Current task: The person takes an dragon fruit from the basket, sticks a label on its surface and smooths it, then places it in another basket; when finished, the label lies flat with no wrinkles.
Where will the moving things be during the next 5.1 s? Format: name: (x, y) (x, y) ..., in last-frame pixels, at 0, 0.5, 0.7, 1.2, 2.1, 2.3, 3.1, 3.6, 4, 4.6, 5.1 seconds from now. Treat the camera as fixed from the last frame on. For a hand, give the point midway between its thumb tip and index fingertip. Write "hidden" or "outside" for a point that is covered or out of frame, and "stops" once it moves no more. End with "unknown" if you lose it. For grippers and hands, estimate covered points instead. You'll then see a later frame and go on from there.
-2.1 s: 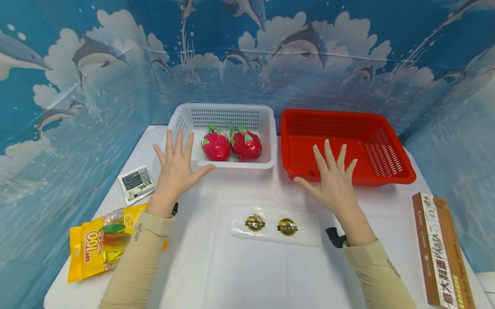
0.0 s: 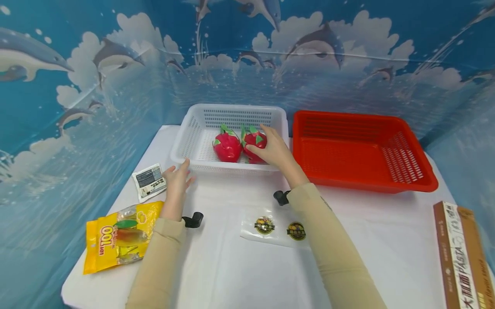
red dragon fruit with green leaves: (254, 144) (254, 144) (253, 145) (255, 145) (275, 161) (280, 192) (276, 268) (270, 270) stops
left hand: (187, 163) (203, 160) (204, 159) (204, 158) (202, 160) (202, 159) (202, 159) (204, 159) (218, 174) (270, 266) (273, 265)
right hand: (262, 136) (261, 138) (261, 138) (263, 142) (286, 162) (291, 194) (286, 271) (280, 272) stops

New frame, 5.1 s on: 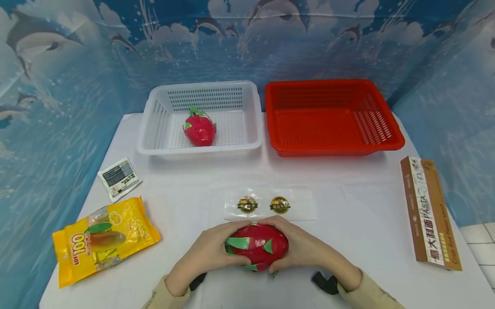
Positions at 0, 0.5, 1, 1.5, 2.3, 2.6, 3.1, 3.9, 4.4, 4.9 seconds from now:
round gold and black label: (280, 205) (280, 205) (280, 205) (280, 205) (279, 205) (279, 205) (279, 204) (279, 205) (270, 209) (248, 245)
right hand: (268, 246) (270, 244) (287, 208) (292, 196) (288, 201) (290, 202) (291, 202) (291, 203) (285, 205) (262, 236)

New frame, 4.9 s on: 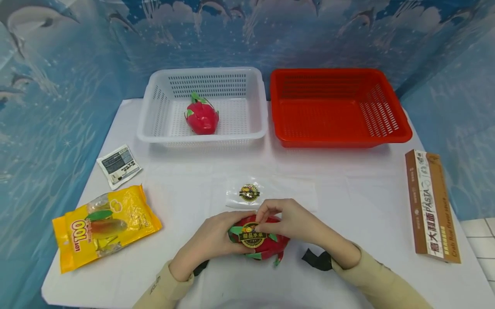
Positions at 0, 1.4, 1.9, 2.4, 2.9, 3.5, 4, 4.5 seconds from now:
left hand: (264, 232) (265, 227) (264, 227) (264, 229) (265, 229) (264, 228) (263, 227) (263, 217)

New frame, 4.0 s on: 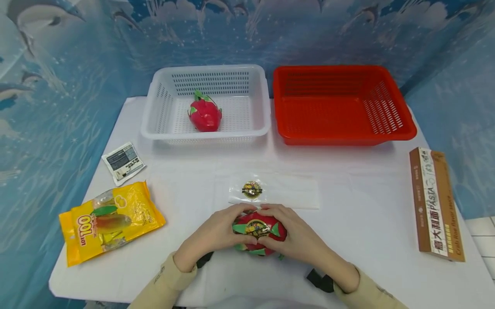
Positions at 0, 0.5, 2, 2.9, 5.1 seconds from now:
red dragon fruit with green leaves: (259, 233) (256, 232) (258, 233) (263, 233) (268, 238)
round gold and black label: (258, 228) (258, 229) (259, 231) (259, 231) (263, 239)
left hand: (265, 224) (266, 214) (266, 215) (262, 220) (270, 228)
right hand: (265, 227) (264, 226) (266, 224) (282, 214) unknown

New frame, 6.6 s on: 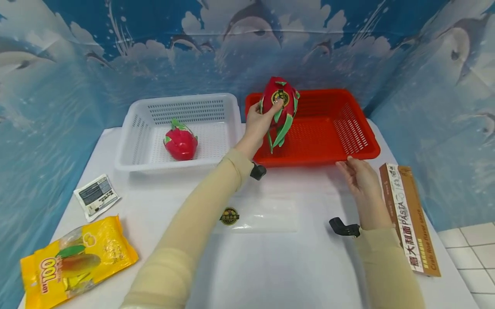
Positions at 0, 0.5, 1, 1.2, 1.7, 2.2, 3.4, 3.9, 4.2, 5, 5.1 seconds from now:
red dragon fruit with green leaves: (280, 104) (282, 122) (276, 127) stops
round gold and black label: (280, 98) (284, 114) (278, 120) stops
left hand: (279, 101) (284, 116) (276, 123) (275, 123) (279, 121) (255, 138) (173, 165) stops
right hand: (359, 153) (360, 154) (360, 156) (360, 155) (360, 154) (359, 154) (358, 154) (353, 155) (310, 167) (202, 132) (198, 130)

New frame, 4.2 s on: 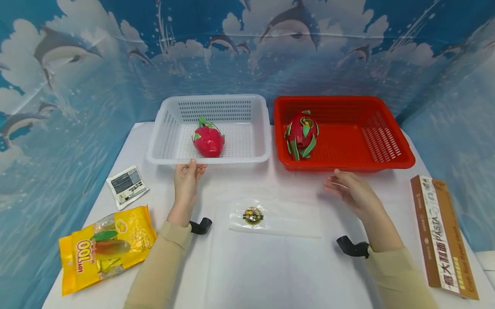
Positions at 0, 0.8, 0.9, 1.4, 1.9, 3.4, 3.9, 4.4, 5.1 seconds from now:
red dragon fruit with green leaves: (209, 141) (209, 141) (209, 141) (207, 141) (207, 142) (208, 140) (211, 141) (223, 135) (266, 229)
right hand: (340, 172) (232, 130) (228, 129) (221, 134) (218, 139) (223, 132) (223, 133) (238, 127) (276, 227)

